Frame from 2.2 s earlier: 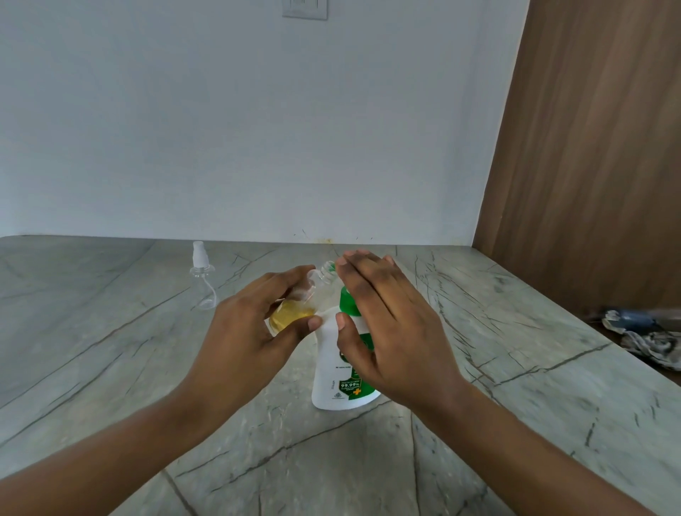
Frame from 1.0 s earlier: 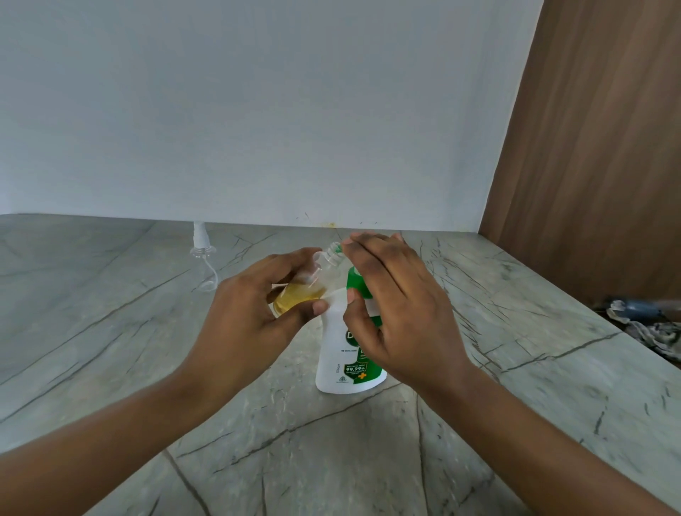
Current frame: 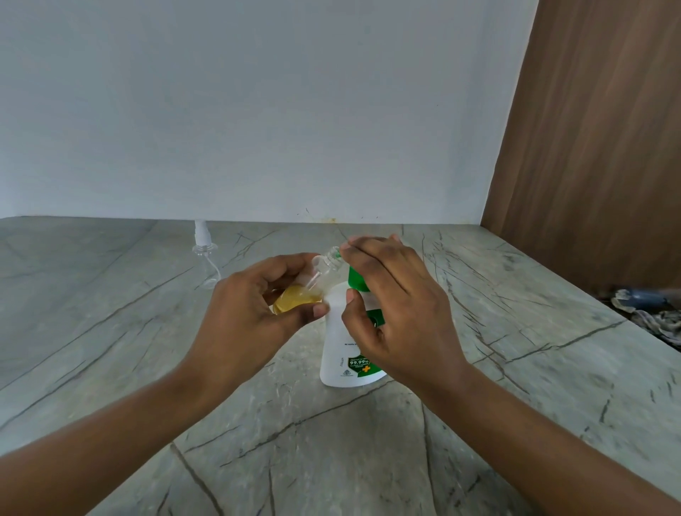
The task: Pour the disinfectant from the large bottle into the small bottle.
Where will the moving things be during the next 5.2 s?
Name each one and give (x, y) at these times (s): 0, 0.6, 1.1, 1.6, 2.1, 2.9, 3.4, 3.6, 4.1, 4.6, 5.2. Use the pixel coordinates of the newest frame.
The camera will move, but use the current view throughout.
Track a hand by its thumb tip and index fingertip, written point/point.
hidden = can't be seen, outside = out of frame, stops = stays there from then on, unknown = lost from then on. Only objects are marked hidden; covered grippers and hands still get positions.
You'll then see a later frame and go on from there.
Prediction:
small clear bottle: (305, 285) (307, 276) (308, 280) (304, 285) (307, 271) (303, 283) (310, 273) (312, 270) (307, 280) (311, 277) (311, 275)
left hand: (329, 311)/(319, 254) (333, 300)/(321, 243) (332, 305)/(321, 248) (332, 309)/(320, 252) (331, 299)/(319, 239) (328, 308)/(319, 251) (333, 298)/(324, 244) (335, 296)/(325, 241) (331, 306)/(323, 253) (334, 303)/(326, 251) (337, 299)/(327, 245)
right hand: (354, 280)/(350, 245) (346, 280)/(350, 229) (344, 286)/(352, 232) (341, 291)/(349, 241) (345, 281)/(352, 225) (341, 295)/(347, 240) (342, 284)/(351, 228) (346, 279)/(352, 226) (342, 286)/(351, 236) (341, 282)/(351, 235) (349, 283)/(354, 228)

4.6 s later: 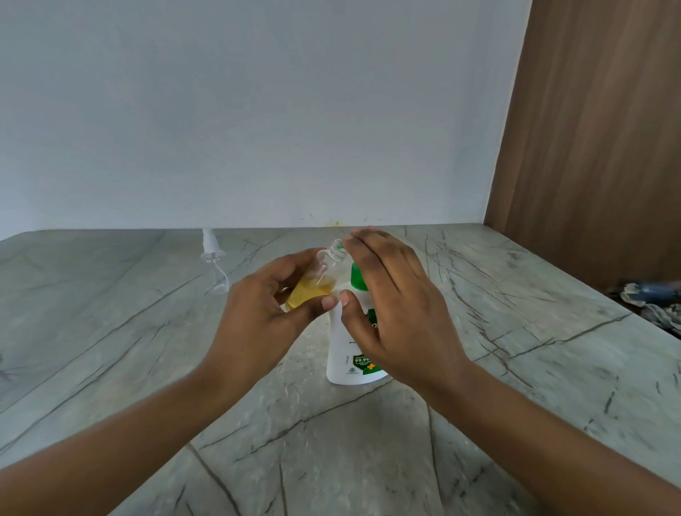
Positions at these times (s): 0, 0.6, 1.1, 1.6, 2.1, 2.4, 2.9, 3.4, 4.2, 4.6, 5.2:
left hand: (338, 302)/(329, 252) (340, 299)/(329, 247) (334, 309)/(324, 256) (335, 296)/(326, 239) (335, 299)/(322, 240) (337, 306)/(324, 251) (335, 306)/(325, 250) (340, 297)/(327, 241) (339, 299)/(328, 245) (335, 292)/(323, 238) (338, 302)/(327, 249)
right hand: (344, 282)/(352, 236) (352, 283)/(355, 230) (352, 282)/(352, 246) (356, 271)/(356, 227) (352, 281)/(356, 230) (360, 283)/(356, 241) (353, 285)/(353, 241) (353, 278)/(356, 227) (356, 278)/(354, 237) (351, 275)/(353, 228) (360, 278)/(356, 240)

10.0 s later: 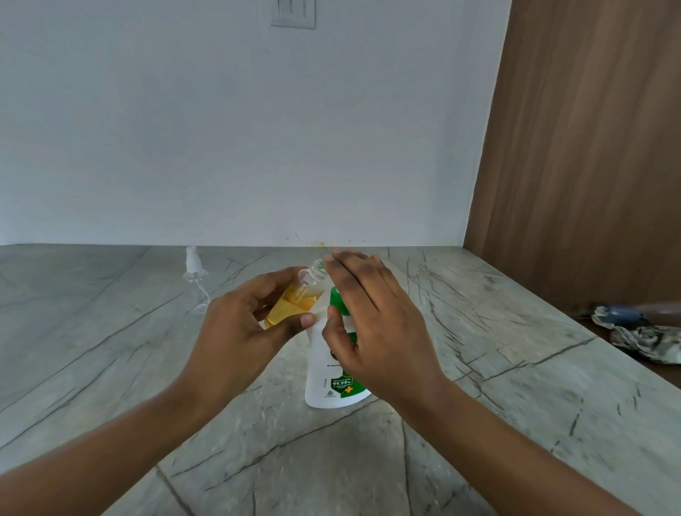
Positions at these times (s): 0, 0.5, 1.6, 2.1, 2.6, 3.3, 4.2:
right hand: (330, 302)/(333, 255) (336, 306)/(331, 270) (334, 300)/(333, 263) (335, 306)/(332, 272) (341, 293)/(336, 256) (340, 306)/(333, 271) (341, 294)/(336, 254)

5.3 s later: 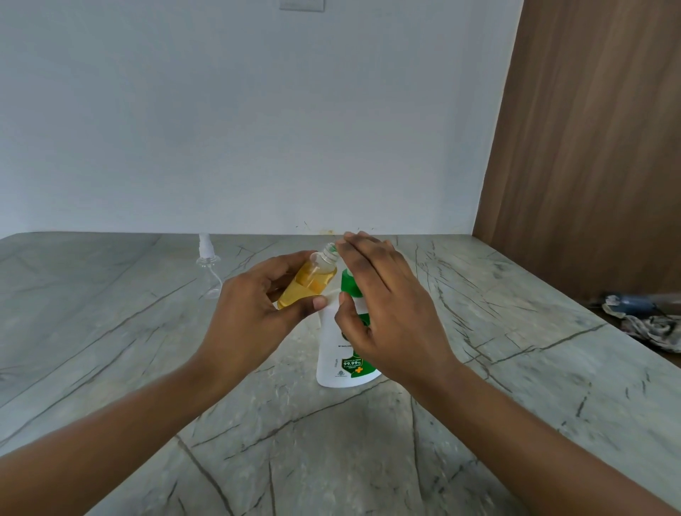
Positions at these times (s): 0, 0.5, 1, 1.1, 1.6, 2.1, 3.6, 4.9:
left hand: (330, 304)/(320, 253) (328, 314)/(318, 266) (332, 308)/(320, 261) (331, 307)/(319, 259) (331, 306)/(319, 257) (326, 316)/(316, 268) (328, 310)/(317, 262) (328, 308)/(317, 260)
right hand: (343, 289)/(346, 238) (349, 295)/(345, 254) (344, 289)/(346, 247) (344, 289)/(344, 243) (349, 283)/(343, 243) (348, 295)/(343, 257) (344, 291)/(344, 248) (347, 281)/(343, 244)

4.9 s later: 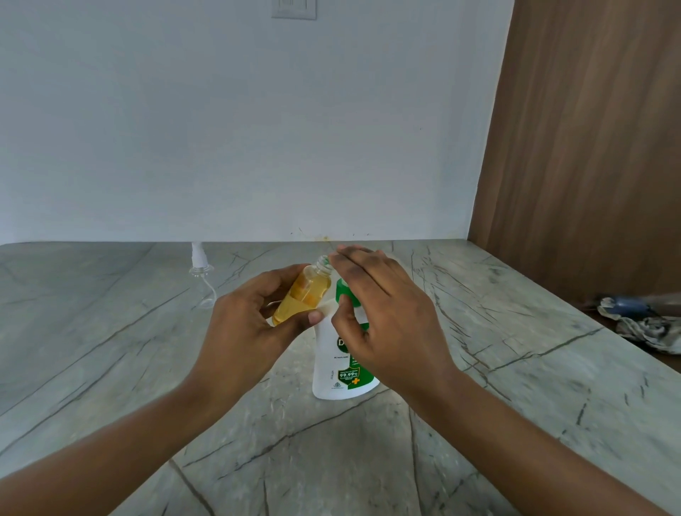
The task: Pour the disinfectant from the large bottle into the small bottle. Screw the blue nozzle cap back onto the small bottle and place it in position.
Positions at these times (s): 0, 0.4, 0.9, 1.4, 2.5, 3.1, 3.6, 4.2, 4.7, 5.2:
small clear bottle: (302, 293) (302, 292) (298, 301) (304, 292) (302, 296) (282, 304) (270, 335) (272, 354) (284, 360) (254, 374)
white and green Dettol pump bottle: (346, 335) (347, 333) (346, 336) (348, 335) (346, 333) (345, 332) (345, 315) stops
blue nozzle cap with tube: hidden hidden hidden hidden hidden hidden hidden (410, 330) (442, 281) (331, 288)
left hand: (323, 316)/(312, 267) (325, 315)/(312, 267) (320, 324)/(310, 276) (327, 317)/(315, 270) (322, 317)/(310, 272) (307, 327)/(287, 286) (286, 357)/(274, 315) (292, 376)/(279, 330) (304, 382)/(286, 339) (275, 397)/(260, 347)
right hand: (342, 289)/(338, 251) (342, 288)/(337, 251) (344, 297)/(334, 265) (344, 291)/(336, 251) (344, 293)/(337, 249) (332, 323)/(382, 211) (341, 336)/(350, 290) (418, 316)/(418, 305) (432, 286)/(437, 268) (321, 298)/(317, 273)

